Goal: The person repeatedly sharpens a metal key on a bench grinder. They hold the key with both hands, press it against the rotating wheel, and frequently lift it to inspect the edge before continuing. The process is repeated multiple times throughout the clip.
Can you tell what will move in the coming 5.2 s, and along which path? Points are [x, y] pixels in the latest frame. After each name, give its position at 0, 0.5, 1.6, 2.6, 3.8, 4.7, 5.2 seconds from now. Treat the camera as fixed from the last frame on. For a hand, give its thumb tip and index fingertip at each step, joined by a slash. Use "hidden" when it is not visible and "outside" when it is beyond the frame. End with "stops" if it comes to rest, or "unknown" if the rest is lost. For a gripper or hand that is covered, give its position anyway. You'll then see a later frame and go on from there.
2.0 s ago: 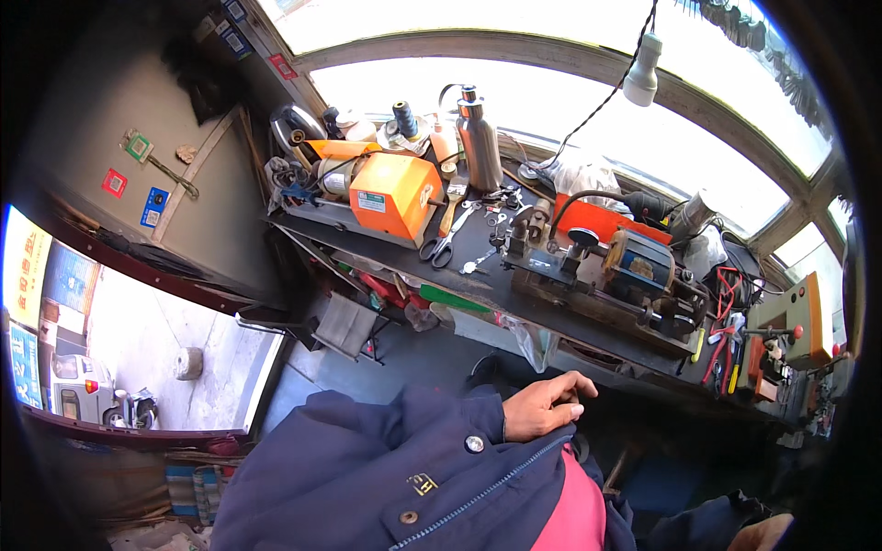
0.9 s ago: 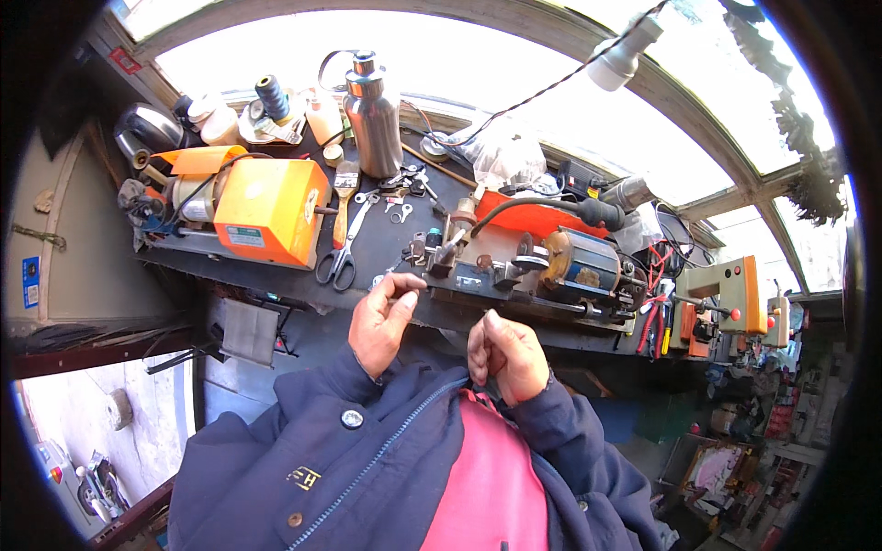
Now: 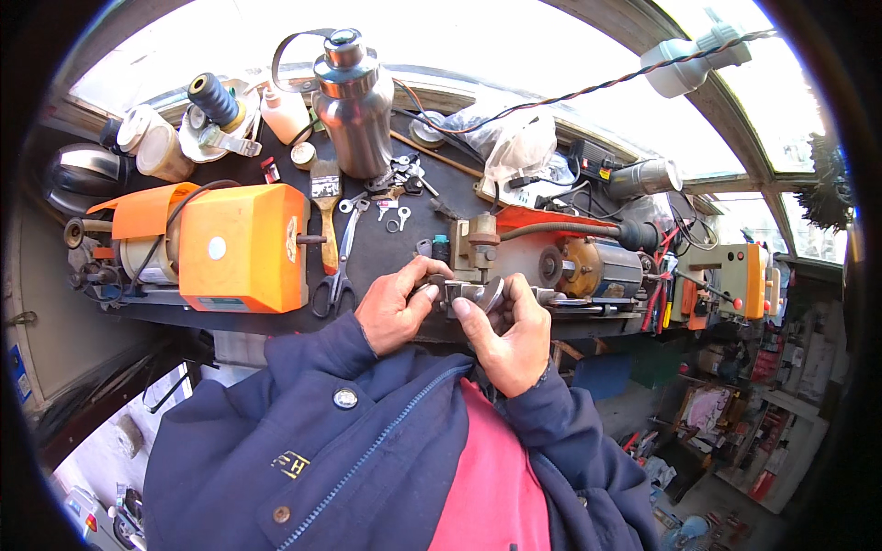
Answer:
silver round-headed key: hidden [396, 305] [390, 304] [403, 303] [445, 282] [434, 281] [435, 279]
left hand: [433, 291]/[448, 274] [392, 311]/[393, 296] [380, 295]/[394, 296] [403, 296]/[402, 284] [445, 282]/[456, 276] [452, 311]/[458, 290] [451, 313]/[455, 291]
right hand: [463, 305]/[488, 305] [462, 298]/[491, 306] [464, 303]/[488, 307] [464, 304]/[496, 300] [489, 306]/[496, 269] [482, 322]/[493, 277] [483, 318]/[500, 281]

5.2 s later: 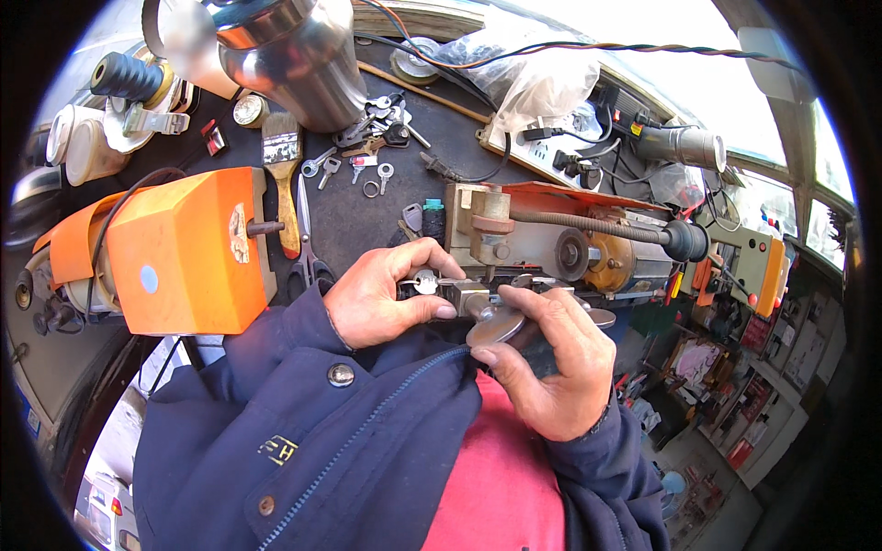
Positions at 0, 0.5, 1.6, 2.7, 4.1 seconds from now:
metal clamp wing knob: [496, 326] [493, 327] [495, 334] [485, 311] [493, 327]
metal clamp wing knob: [598, 317] [598, 317] hidden hidden [573, 331]
left hand: [446, 311]/[452, 281] [447, 313]/[454, 280] [419, 305]/[427, 259] [378, 307]/[384, 282] [503, 262]/[520, 255]
right hand: [488, 343]/[513, 299] [522, 309]/[452, 363] [498, 353]/[539, 353] [461, 294]/[499, 298] [553, 278]/[544, 338]

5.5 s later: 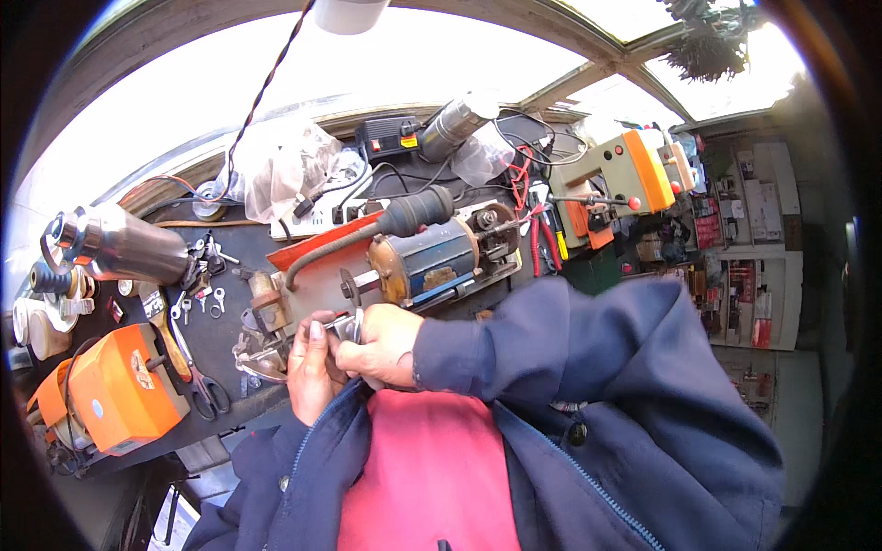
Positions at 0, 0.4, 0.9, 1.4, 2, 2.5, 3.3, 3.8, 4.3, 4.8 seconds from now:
left hand: [315, 321]/[331, 312] [311, 321]/[337, 310] [322, 327]/[334, 308] [334, 332]/[340, 314] [337, 338]/[341, 322] [336, 338]/[338, 321] [334, 334]/[341, 321] [334, 333]/[341, 319] [331, 335]/[339, 323] [325, 335]/[330, 321]
right hand: [335, 353]/[361, 375] [384, 340]/[354, 330] [383, 349]/[355, 308] [382, 335]/[361, 330] [376, 359]/[359, 318] [379, 360]/[361, 316] [378, 345]/[408, 319] [367, 349]/[404, 327] [362, 327]/[374, 343] [349, 316]/[346, 370]

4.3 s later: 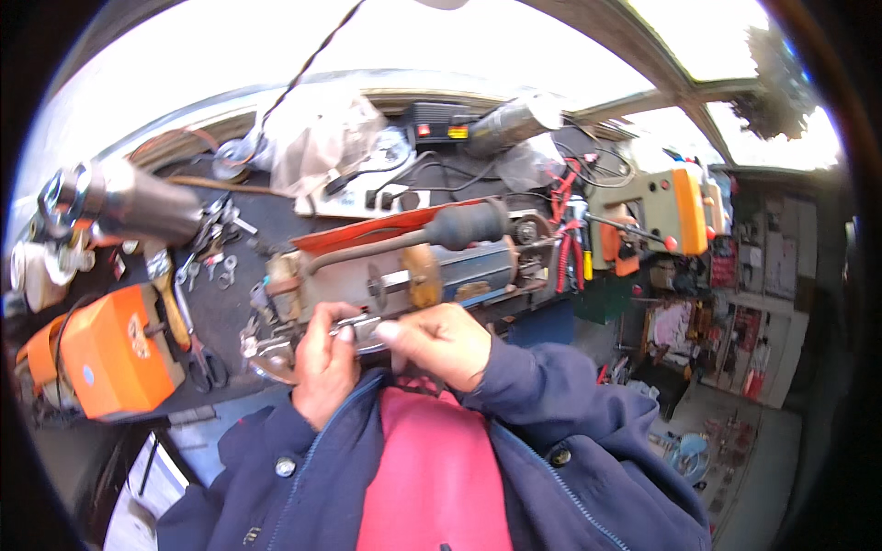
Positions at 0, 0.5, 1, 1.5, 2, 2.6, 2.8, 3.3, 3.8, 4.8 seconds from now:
silver key blank: [345, 325] [337, 321] [325, 321] [327, 328] [359, 321] [361, 318] [362, 317] [365, 319] [371, 319] [360, 320]
metal clamp wing knob: [386, 337] [369, 346] [356, 342] [373, 369] [414, 357] [416, 346] [416, 346] [423, 347] [426, 351] [424, 340]
left hand: [347, 328]/[357, 316] [340, 326]/[347, 312] [324, 318]/[331, 300] [319, 321]/[339, 309] [361, 320]/[376, 304] [361, 315]/[378, 305] [361, 315]/[378, 306] [363, 315]/[380, 307] [369, 316]/[390, 310] [356, 317]/[373, 308]
right hand: [386, 332]/[394, 348] [373, 318]/[360, 372] [351, 320]/[343, 365] [368, 358]/[365, 394] [411, 336]/[401, 373] [416, 325]/[402, 365] [417, 325]/[404, 367] [423, 325]/[408, 364] [420, 334]/[422, 372] [403, 359]/[422, 368]

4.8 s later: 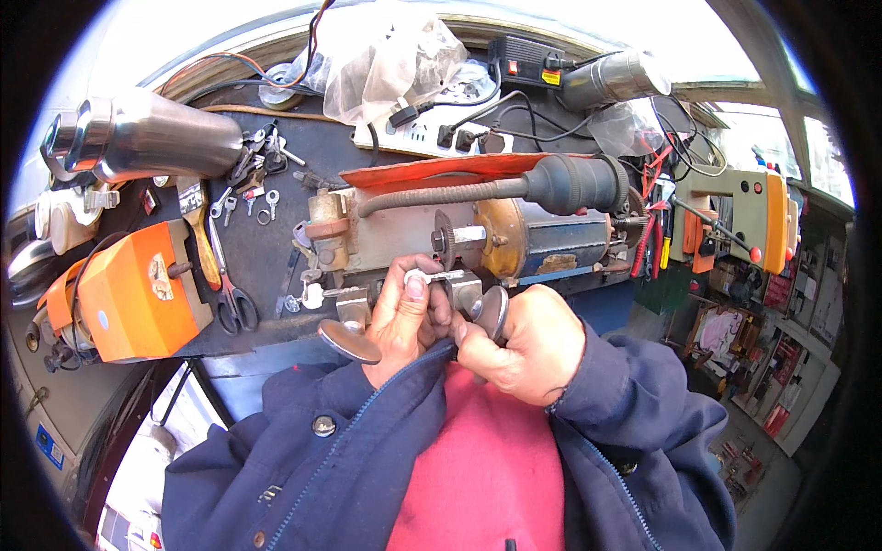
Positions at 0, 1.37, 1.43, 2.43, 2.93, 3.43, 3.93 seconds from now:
metal clamp wing knob: [491, 314] [483, 324] [482, 324] [483, 349] [486, 337] [480, 351] [479, 351]
key machine sliding carriage: [384, 296] [384, 296] [384, 296] [393, 309] [401, 317] stops
left hand: [414, 275]/[435, 265] [411, 274]/[437, 261] [411, 275]/[435, 259] [449, 325]/[443, 275] [469, 327]/[450, 273] [470, 325]/[449, 272] [463, 328]/[451, 272]
right hand: [463, 334]/[483, 346] [483, 302]/[454, 366] [481, 304]/[453, 367] [472, 342]/[456, 384] [461, 349]/[474, 368] [492, 324]/[466, 360] [486, 321]/[466, 383]

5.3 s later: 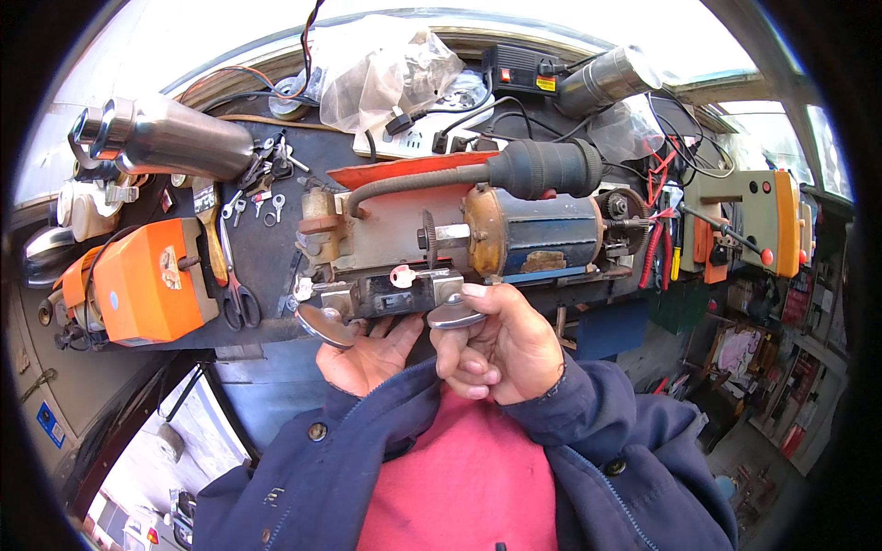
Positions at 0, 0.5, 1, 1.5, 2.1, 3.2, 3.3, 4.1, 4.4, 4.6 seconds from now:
dark-headed key: hidden hidden hidden hidden [293, 302] [295, 398] [298, 397] [439, 450] [473, 458] [470, 458]
left hand: [335, 311]/[373, 291] [336, 310]/[374, 289] [350, 312]/[384, 286] [369, 322]/[394, 301] [309, 325]/[303, 314] [300, 383]/[282, 379] [301, 384]/[283, 381] [408, 439]/[406, 419] [448, 453]/[444, 430] [454, 456]/[447, 425]
right hand: [475, 279]/[443, 366] [475, 285]/[440, 360] [479, 270]/[436, 363] [489, 269]/[414, 356] [459, 335]/[406, 379] [308, 399]/[306, 382] [309, 399]/[307, 383] [461, 438]/[442, 423] [504, 438]/[482, 426] [504, 437]/[484, 426]

